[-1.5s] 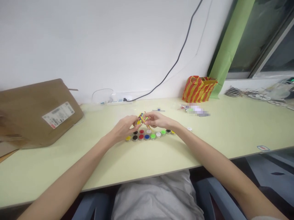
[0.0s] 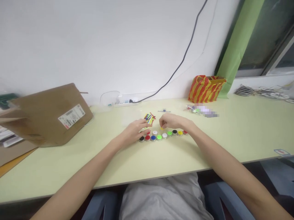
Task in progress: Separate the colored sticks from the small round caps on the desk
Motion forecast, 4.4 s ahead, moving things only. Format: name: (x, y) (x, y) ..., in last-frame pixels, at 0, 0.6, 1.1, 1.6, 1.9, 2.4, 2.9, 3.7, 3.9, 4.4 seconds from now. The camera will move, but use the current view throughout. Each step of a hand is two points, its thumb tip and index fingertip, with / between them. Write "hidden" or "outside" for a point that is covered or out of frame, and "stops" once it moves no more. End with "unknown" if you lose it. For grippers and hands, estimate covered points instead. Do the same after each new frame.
yellow round cap: (162, 128) (159, 132) stops
blue round cap: (164, 111) (164, 111) (164, 111) (162, 111) (161, 111) (148, 113) (146, 117) (147, 119) (147, 120) (144, 121)
blue stick: (164, 111) (164, 111) (164, 111) (164, 111) (159, 112) (148, 113) (147, 115) (149, 117) (150, 120) (157, 115)
left hand: (150, 130)/(153, 128) (153, 135)/(154, 138) (153, 135)/(154, 137) (153, 133)/(150, 140) (153, 132)/(153, 138) (145, 120)/(143, 113) (145, 121)/(146, 112) (146, 123)/(147, 115) (148, 125)/(149, 122) (147, 123)/(148, 124)
right hand: (164, 126)/(163, 127) (161, 132)/(160, 132) (161, 134)/(161, 132) (161, 116)/(160, 117) (164, 112)/(161, 113) (149, 114)/(152, 114) (145, 120)/(147, 126) (149, 118)/(148, 119) (148, 120)/(150, 121) (153, 112)/(156, 115)

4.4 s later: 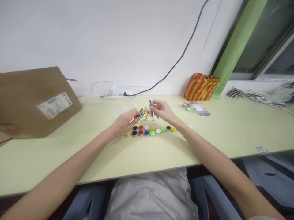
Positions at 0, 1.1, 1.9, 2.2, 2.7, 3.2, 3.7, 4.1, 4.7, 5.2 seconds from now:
blue round cap: (138, 116) (137, 117) (158, 117) (158, 123) (158, 128) (157, 127) stops
clear plastic bag: (185, 106) (185, 106) (185, 106) (185, 106) (185, 106) (185, 106) (186, 105) (187, 104) (173, 106) (174, 106)
left hand: (140, 118)/(141, 119) (142, 121)/(137, 121) (144, 122)/(148, 119) (149, 129)/(154, 129) (149, 128)/(153, 129) (151, 127)/(153, 130) (149, 128)/(153, 129) (149, 127)/(155, 121) (147, 126)/(152, 114) (146, 125)/(149, 113)
right hand: (148, 107)/(151, 111) (138, 119)/(139, 120) (159, 117)/(156, 119) (160, 125)/(157, 125) (158, 128)/(158, 127) (158, 129)/(158, 124) (164, 108)/(166, 107) (185, 102)/(183, 94) (182, 111)/(176, 103) (179, 107)/(180, 105)

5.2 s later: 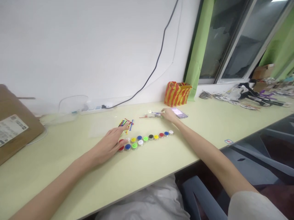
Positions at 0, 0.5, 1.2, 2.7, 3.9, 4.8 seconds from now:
left hand: (127, 140)/(130, 126) (127, 140)/(129, 127) (126, 139)/(128, 123) (96, 127)/(96, 114) (119, 128)/(121, 117) (119, 130)/(122, 118)

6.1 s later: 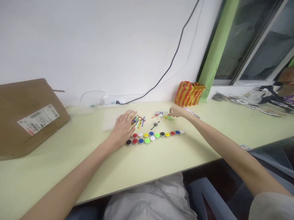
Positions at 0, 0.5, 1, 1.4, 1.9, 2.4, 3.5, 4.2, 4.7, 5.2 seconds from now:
green round cap: (170, 117) (154, 111) (137, 123) (129, 119) (136, 121) (141, 120) (156, 130) (157, 130) (157, 130) (158, 132)
green stick: (169, 119) (154, 113) (139, 118) (142, 120) hidden hidden hidden hidden hidden hidden
left hand: (134, 124)/(138, 113) (137, 120)/(137, 111) (136, 118)/(137, 123) (131, 117)/(130, 118) (139, 122)/(135, 122) (140, 121)/(140, 121) (150, 142)/(157, 139) (153, 144)/(161, 138) (151, 142)/(159, 134) (147, 138)/(154, 132)
right hand: (168, 116)/(171, 116) (155, 115)/(155, 110) (139, 121)/(142, 119) (140, 114)/(142, 116) (142, 123)/(139, 120) (145, 120)/(145, 121) (158, 135)/(161, 130) (161, 138)/(163, 130) (158, 125)/(159, 126) (159, 132)/(160, 132)

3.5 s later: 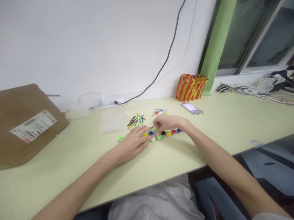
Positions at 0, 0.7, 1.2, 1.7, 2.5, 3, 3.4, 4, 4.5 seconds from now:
black round cap: (155, 123) (155, 123) (155, 123) hidden hidden hidden hidden hidden (151, 115)
black stick: (153, 126) (153, 126) (153, 126) (153, 126) (153, 126) (153, 126) (153, 126) (153, 126) (148, 115)
left hand: (149, 143)/(156, 139) (152, 145)/(161, 138) (150, 143)/(158, 134) (146, 139)/(153, 132) (145, 138)/(152, 134) (144, 137)/(151, 134) (145, 137)/(150, 135) (144, 137)/(150, 134) (140, 130)/(144, 122)
right hand: (158, 135)/(161, 129) (161, 138)/(164, 129) (158, 124)/(159, 124) (159, 131)/(160, 131) (162, 131)/(160, 131) (163, 131)/(160, 131) (161, 134)/(158, 132) (161, 130)/(156, 129) (152, 117)/(149, 116)

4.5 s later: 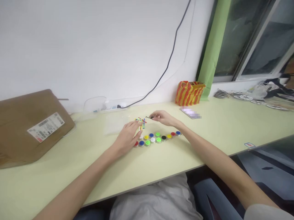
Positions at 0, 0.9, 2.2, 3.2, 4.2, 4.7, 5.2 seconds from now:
black round cap: (153, 118) (137, 124) (130, 122) hidden hidden (166, 130) (164, 133)
black stick: (150, 118) (134, 122) (141, 122) (146, 121) stops
left hand: (142, 131)/(146, 124) (139, 129)/(139, 130) (131, 125)/(131, 122) (133, 127)/(136, 118) stops
right hand: (153, 120)/(150, 119) (138, 128)/(136, 126) (142, 118)/(143, 120) (152, 122)/(149, 121) (167, 127)/(168, 130) (167, 130)/(165, 131) (164, 116)/(160, 116)

